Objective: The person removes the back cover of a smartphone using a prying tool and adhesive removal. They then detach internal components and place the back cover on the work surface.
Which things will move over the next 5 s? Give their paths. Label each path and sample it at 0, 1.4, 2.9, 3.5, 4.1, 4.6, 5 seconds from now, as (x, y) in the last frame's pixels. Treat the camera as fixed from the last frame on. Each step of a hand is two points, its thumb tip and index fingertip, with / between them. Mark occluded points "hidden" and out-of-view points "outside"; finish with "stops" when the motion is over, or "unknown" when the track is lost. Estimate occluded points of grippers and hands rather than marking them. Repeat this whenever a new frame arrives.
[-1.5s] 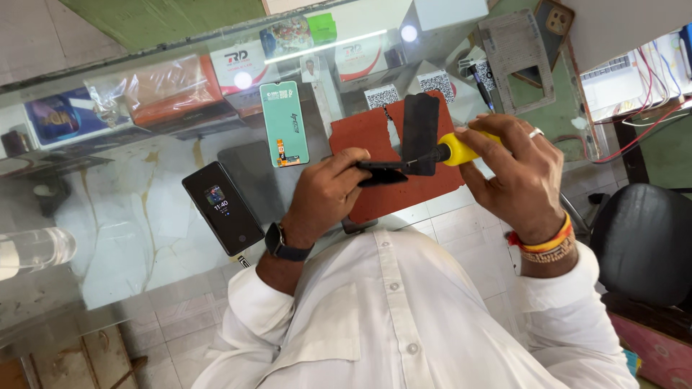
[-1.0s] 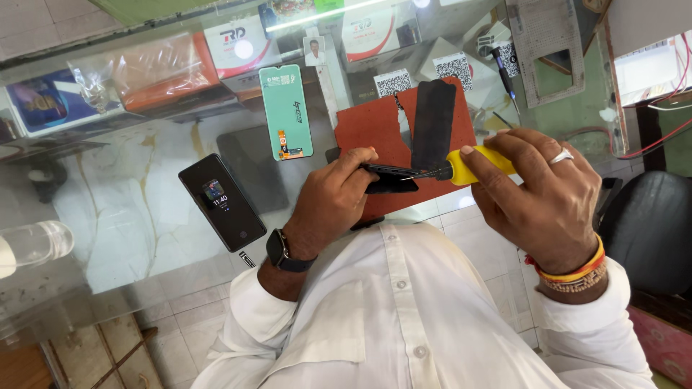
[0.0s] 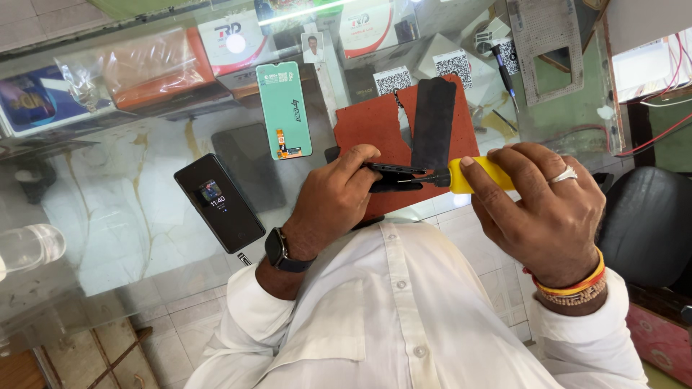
black smartphone body: (394, 170) (392, 175) (393, 173) (393, 170) (374, 167) (369, 159) (375, 162)
dark phone back cover: (395, 186) (391, 195) (391, 192) (391, 187) (374, 180) (368, 172) (375, 175)
yellow needle-tip bottle: (478, 175) (471, 185) (466, 192) (485, 197) (531, 224) (520, 137) (511, 121)
left hand: (373, 176)/(366, 178) (372, 183)/(367, 183) (371, 184)/(367, 181) (370, 185)/(370, 179) (361, 179)/(364, 170) (354, 170)/(364, 164) (359, 172)/(368, 166)
right hand: (476, 175)/(463, 157) (471, 178)/(459, 165) (468, 185)/(454, 170) (480, 199)/(493, 174) (530, 208)/(562, 204) (519, 114)/(553, 107) (520, 95)/(561, 83)

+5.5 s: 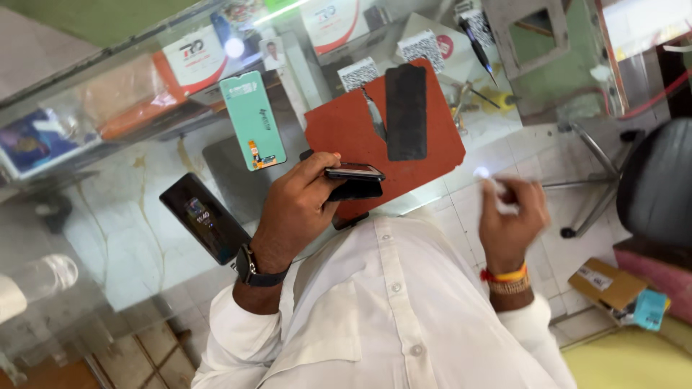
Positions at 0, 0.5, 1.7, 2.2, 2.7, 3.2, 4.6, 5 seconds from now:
dark phone back cover: (355, 189) (356, 199) (352, 200) (353, 203) (345, 196) (350, 209) (343, 196) (350, 196)
thin black plastic prying sheet: (407, 112) (406, 103) (421, 218) (398, 228) (378, 221) (397, 226) (378, 222) (399, 207)
left hand: (336, 192)/(339, 179) (336, 195)/(335, 189) (324, 195)/(338, 180) (337, 195)/(336, 186) (334, 197)/(338, 181) (323, 200)/(332, 187) (335, 184)/(339, 173) (333, 185)/(337, 168)
right hand: (483, 179)/(497, 179) (382, 146)/(435, 103) (401, 206)/(412, 194) (382, 197)/(393, 190) (381, 195)/(390, 189) (381, 204)/(389, 192) (387, 202)/(386, 193) (392, 200)/(394, 192)

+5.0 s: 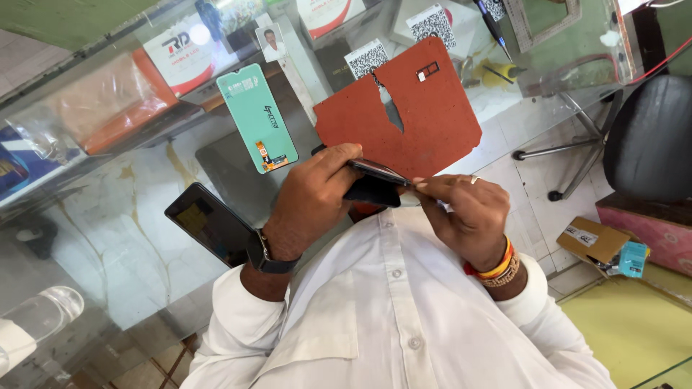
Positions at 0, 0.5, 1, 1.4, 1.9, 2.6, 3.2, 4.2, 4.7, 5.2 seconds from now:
black smartphone body: (378, 172) (388, 173) (397, 158) (403, 170) (404, 145) (395, 155) (396, 152) (373, 146) (369, 149) (389, 142)
dark phone back cover: (373, 191) (363, 195) (384, 172) (377, 181) (368, 168) hidden hidden (367, 152) (354, 162) (390, 147)
thin black plastic prying sheet: (432, 199) (383, 213) (438, 208) (398, 208) (388, 176) (442, 158) (416, 179) (398, 170) (367, 161) (431, 160)
left hand: (352, 180)/(357, 163) (357, 175)/(358, 170) (368, 167)/(365, 157) (363, 171)/(368, 166) (370, 162)/(373, 143) (384, 165)/(391, 157) (365, 153)/(368, 142) (361, 142)/(358, 137) (374, 159)/(356, 146) (371, 143)/(362, 136)
right hand: (418, 190)/(423, 183) (421, 198)/(407, 188) (432, 196)/(442, 181) (432, 198)/(418, 188) (423, 178)/(408, 164) (434, 169)/(436, 162) (425, 175)/(411, 158) (401, 162)/(395, 145) (396, 150)/(376, 141) (415, 152)/(415, 144)

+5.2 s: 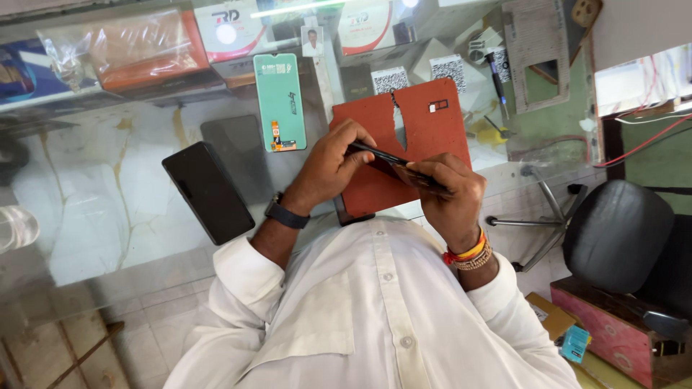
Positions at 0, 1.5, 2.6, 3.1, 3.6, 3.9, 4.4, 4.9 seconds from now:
black smartphone body: (389, 158) (378, 167) (406, 142) (401, 160) (402, 159) (399, 160) (403, 123) (401, 133)
dark phone back cover: (389, 162) (375, 171) (393, 158) (392, 184) (386, 175) (387, 176) (402, 149) (407, 146)
thin black plastic prying sheet: (423, 182) (397, 201) (456, 174) (427, 222) (426, 215) (420, 213) (467, 134) (467, 85)
left hand: (372, 155)/(366, 148) (353, 167)/(355, 161) (354, 145)/(371, 136) (353, 151)/(359, 146) (353, 149)/(356, 143) (351, 152)/(350, 146) (366, 145)/(370, 142) (403, 151)/(398, 153)
right hand: (411, 172)/(413, 163) (396, 198)/(400, 173) (431, 178)/(439, 168) (413, 208)/(417, 195) (409, 201)/(413, 191) (403, 206)/(409, 193) (440, 151)/(442, 141) (437, 120)/(437, 106)

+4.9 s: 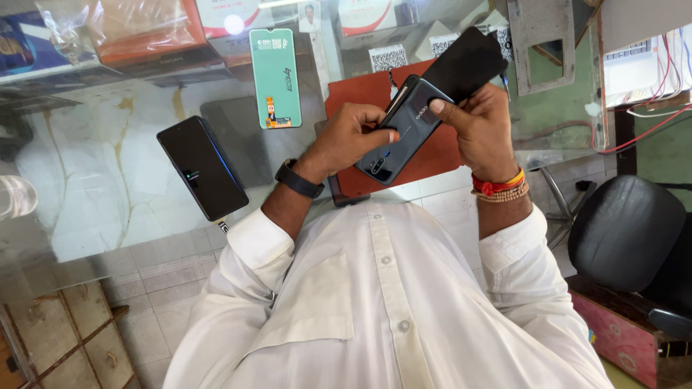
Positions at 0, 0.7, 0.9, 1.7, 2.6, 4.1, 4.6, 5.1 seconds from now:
black smartphone body: (398, 117) (370, 158) (371, 151) (377, 144) (376, 159) (379, 157) stops
dark phone back cover: (403, 131) (370, 163) (360, 166) (372, 167) (369, 186) (371, 181) (367, 184) (369, 195)
thin black plastic prying sheet: (465, 67) (421, 137) (427, 150) (423, 174) (430, 192) (419, 188) (409, 190) (424, 191)
left hand: (399, 135)/(395, 138) (366, 192)/(370, 180) (358, 193)/(365, 178) (350, 158)/(365, 153) (355, 167)/(367, 160) (346, 165)/(361, 154) (353, 172)/(363, 155) (353, 171)/(365, 158)
right hand: (434, 103)/(434, 89) (409, 165)/(411, 142) (413, 171)/(416, 151) (394, 164)/(396, 155) (401, 176)/(409, 167) (398, 177)/(403, 158) (398, 179)/(406, 164) (409, 176)/(416, 162)

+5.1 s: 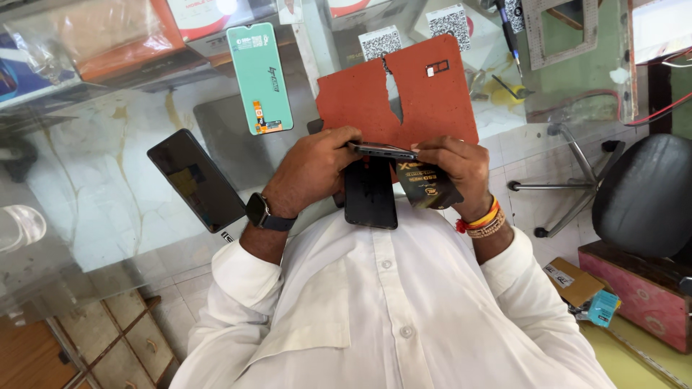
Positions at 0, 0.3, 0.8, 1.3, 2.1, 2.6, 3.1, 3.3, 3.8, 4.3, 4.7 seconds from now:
black smartphone body: (382, 151) (380, 156) (355, 106) (374, 118) (302, 91) (241, 94) (278, 125) (296, 134) (377, 144) (360, 129) (363, 137)
dark phone back cover: (370, 193) (368, 200) (383, 136) (395, 150) (415, 174) (496, 119) (400, 75) (402, 70) stops
thin black plastic prying sheet: (428, 186) (410, 194) (530, 78) (514, 64) stops
left hand: (352, 167)/(363, 153) (350, 172)/(354, 160) (353, 153)/(362, 135) (348, 164)/(359, 133) (336, 132)/(339, 113) (287, 130)/(282, 109) (308, 169)/(215, 135) (334, 160)/(319, 142) (325, 172)/(317, 142) (360, 151)/(344, 139) (360, 150)/(339, 159)
right hand: (412, 170)/(419, 154) (404, 166)/(405, 160) (504, 106)/(536, 79) (421, 155)/(426, 131) (463, 169)/(463, 184) (528, 146)/(524, 146) (442, 112)/(431, 96) (401, 154)/(404, 123) (426, 115)/(412, 110) (414, 112)/(416, 94) (443, 130)/(446, 126)

